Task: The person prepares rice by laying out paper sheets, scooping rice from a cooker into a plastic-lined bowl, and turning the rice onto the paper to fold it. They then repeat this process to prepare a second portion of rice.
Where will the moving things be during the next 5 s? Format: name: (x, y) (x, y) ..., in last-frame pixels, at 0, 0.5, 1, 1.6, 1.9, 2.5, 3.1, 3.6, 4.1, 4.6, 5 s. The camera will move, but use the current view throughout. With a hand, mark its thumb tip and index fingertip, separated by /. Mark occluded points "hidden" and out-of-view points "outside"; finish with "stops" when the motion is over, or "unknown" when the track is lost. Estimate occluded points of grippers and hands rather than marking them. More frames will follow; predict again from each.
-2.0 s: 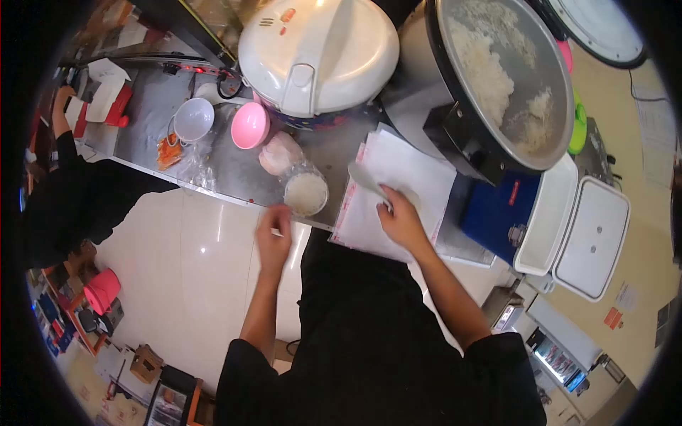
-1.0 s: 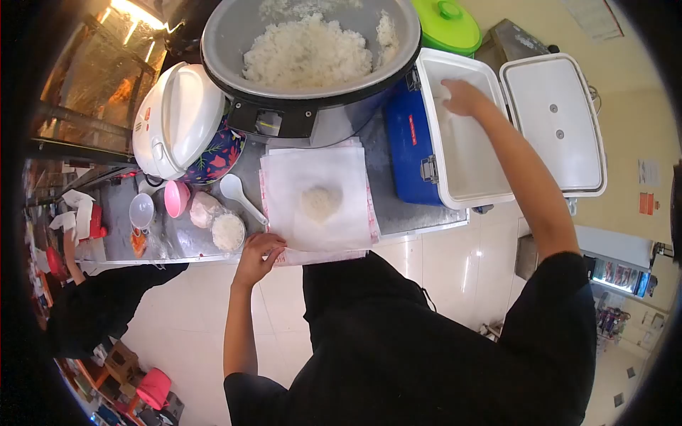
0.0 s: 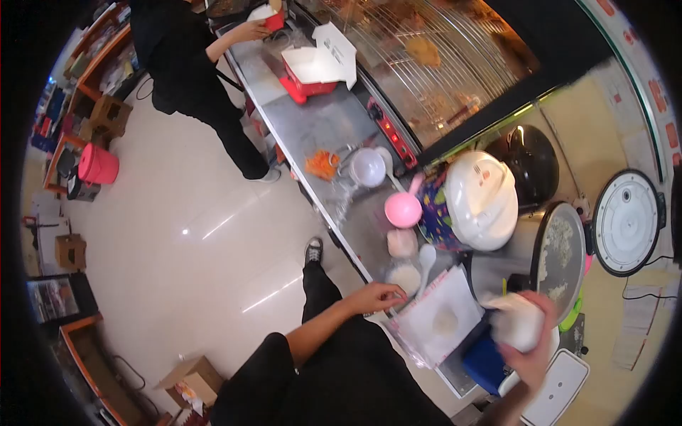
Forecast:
molded rice ball: (444, 322) (444, 322) (444, 322) (444, 322) (444, 322) (444, 322) (444, 322) (440, 333) (445, 336) stops
paper-wrapped rice packet: (518, 322) (303, 55) hidden hidden hidden hidden hidden hidden hidden hidden hidden
left hand: (401, 302)/(403, 299) (252, 267)/(254, 267) (304, 245)/(306, 238) (410, 337)/(420, 334) (424, 333)/(423, 330) (434, 329)/(434, 322) (411, 320)/(422, 324) (436, 313)/(438, 308) (425, 356)/(441, 355) stops
right hand: (499, 350)/(530, 297) (293, 65)/(308, 47) (305, 76)/(303, 76) (428, 361)/(438, 353) (435, 359)/(435, 354) (448, 355)/(451, 353) (437, 360)/(440, 351) (443, 352)/(436, 350) (444, 365)/(430, 363) (465, 358)/(443, 360) (470, 346)/(473, 337)

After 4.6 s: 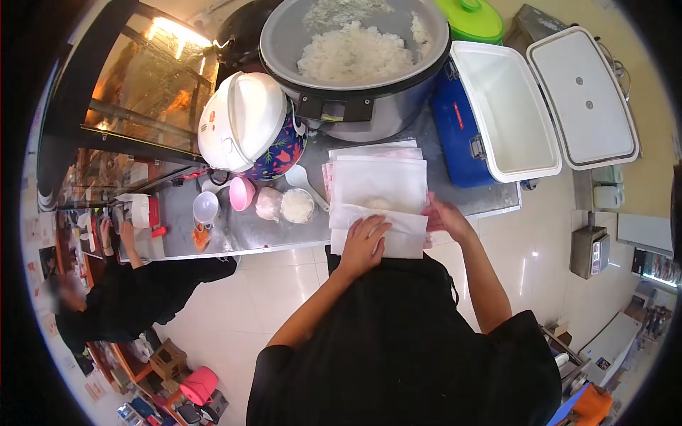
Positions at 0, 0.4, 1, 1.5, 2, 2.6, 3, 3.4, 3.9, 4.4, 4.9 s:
left hand: (381, 241)/(388, 225) (380, 241)/(389, 225) (384, 235)/(389, 216) (355, 225)/(355, 198) (349, 223)/(359, 203) (340, 186)/(336, 181) (356, 182)/(338, 156) (343, 201)/(346, 197) (349, 216)/(354, 209) (357, 208)/(361, 190) (357, 201)/(357, 193)
right hand: (432, 193)/(423, 216) (412, 182)/(405, 172) (382, 219)/(372, 198) (383, 230)/(373, 205) (400, 219)/(397, 206) (400, 190)/(401, 185) (397, 173)/(401, 166) (406, 205)/(394, 202) (398, 211)/(392, 207) (399, 168)/(398, 165) (402, 167)/(400, 164)

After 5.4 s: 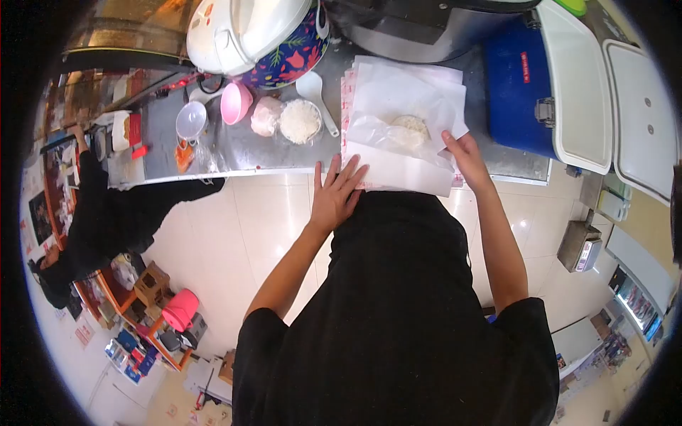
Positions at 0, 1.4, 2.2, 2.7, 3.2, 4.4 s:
molded rice ball: (408, 132) (406, 134) (411, 113) (411, 127) (396, 157) (396, 157)
white wrapping paper sheet: (406, 119) (405, 117) (400, 118) (408, 112) (423, 91) (469, 92)
left hand: (356, 191)/(366, 166) (377, 132)/(377, 107) (370, 151)/(377, 139) (372, 153)/(361, 134) (377, 110)/(381, 103) (366, 174)/(366, 147)
right hand: (443, 135)/(441, 131) (442, 107)/(447, 99) (431, 137)/(428, 129) (458, 95)/(442, 85) (476, 71)/(454, 62) (526, 80)/(493, 58)

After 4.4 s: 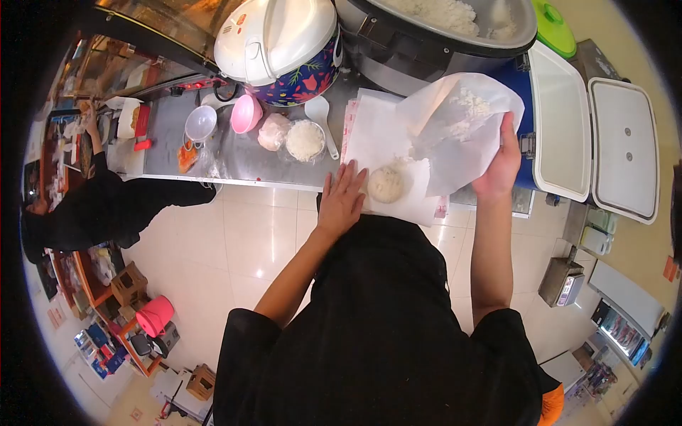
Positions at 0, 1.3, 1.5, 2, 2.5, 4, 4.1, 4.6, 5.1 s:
molded rice ball: (387, 184) (402, 169) (437, 170) (472, 177) (471, 182) (483, 292) (449, 315) (333, 411) (274, 403)
white wrapping paper sheet: (460, 126) (408, 157) (449, 153) (480, 165) (479, 170) (499, 287) (467, 313) (336, 412) (269, 403)
white wrapping paper sheet: (392, 165) (392, 165) (378, 171) (404, 170) (411, 169) (466, 263) (458, 307) (397, 383) (352, 417)
left hand: (361, 197)/(364, 171) (347, 186)/(337, 172) (347, 184)/(339, 177) (341, 181)/(335, 182) (340, 192)/(334, 179) (388, 195)/(399, 189) (423, 216)/(431, 228) (389, 350)/(393, 347) (340, 402)/(344, 400)
right hand: (510, 116)/(484, 97) (406, 184)/(411, 157) (453, 173)/(439, 155) (493, 188)/(475, 162) (492, 192)/(475, 167) (489, 311)/(488, 282) (449, 330)/(451, 314) (322, 414)/(338, 412) (264, 407)/(269, 401)

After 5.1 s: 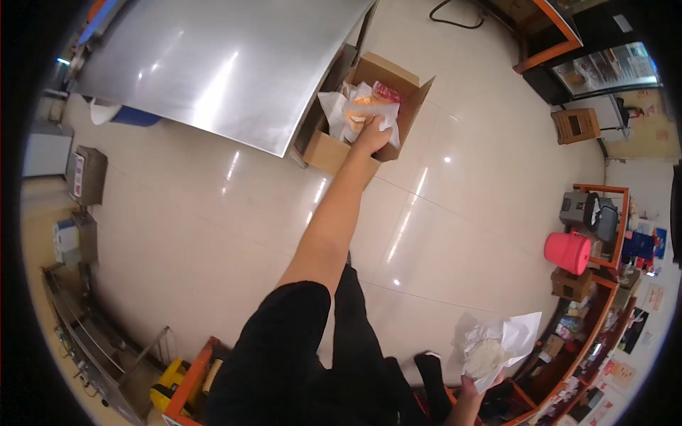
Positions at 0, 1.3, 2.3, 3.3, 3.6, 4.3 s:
molded rice ball: (484, 358) hidden outside outside outside outside
white wrapping paper sheet: (498, 346) hidden outside outside outside outside
left hand: (391, 125)/(382, 114) outside outside outside outside outside

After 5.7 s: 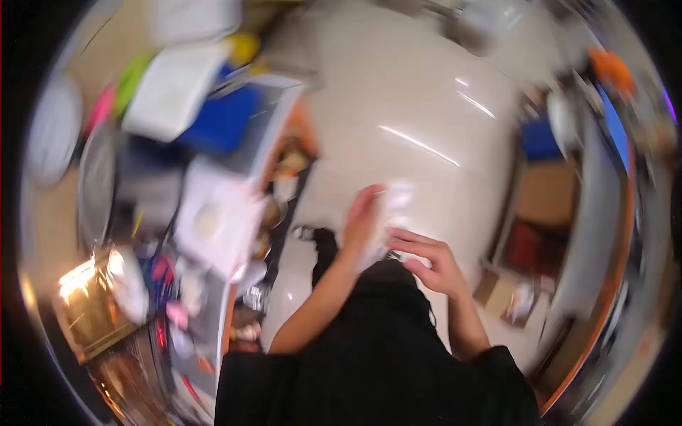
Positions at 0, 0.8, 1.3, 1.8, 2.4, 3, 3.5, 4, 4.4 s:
left hand: (375, 204)/(383, 187) (297, 287)/(294, 282) (220, 278)/(220, 274) (202, 267)/(197, 260) (205, 268)/(199, 262) (219, 274)/(224, 279) (222, 267)/(226, 269) (210, 270)/(206, 271) (214, 265)/(212, 265)
right hand: (401, 276)/(391, 248) (504, 267)/(500, 263) (225, 257)/(216, 254) (208, 235)/(206, 231) (212, 236)/(216, 235) (223, 255)/(219, 251) (222, 262)/(213, 261) (214, 260)/(214, 256) (210, 258)/(211, 255)

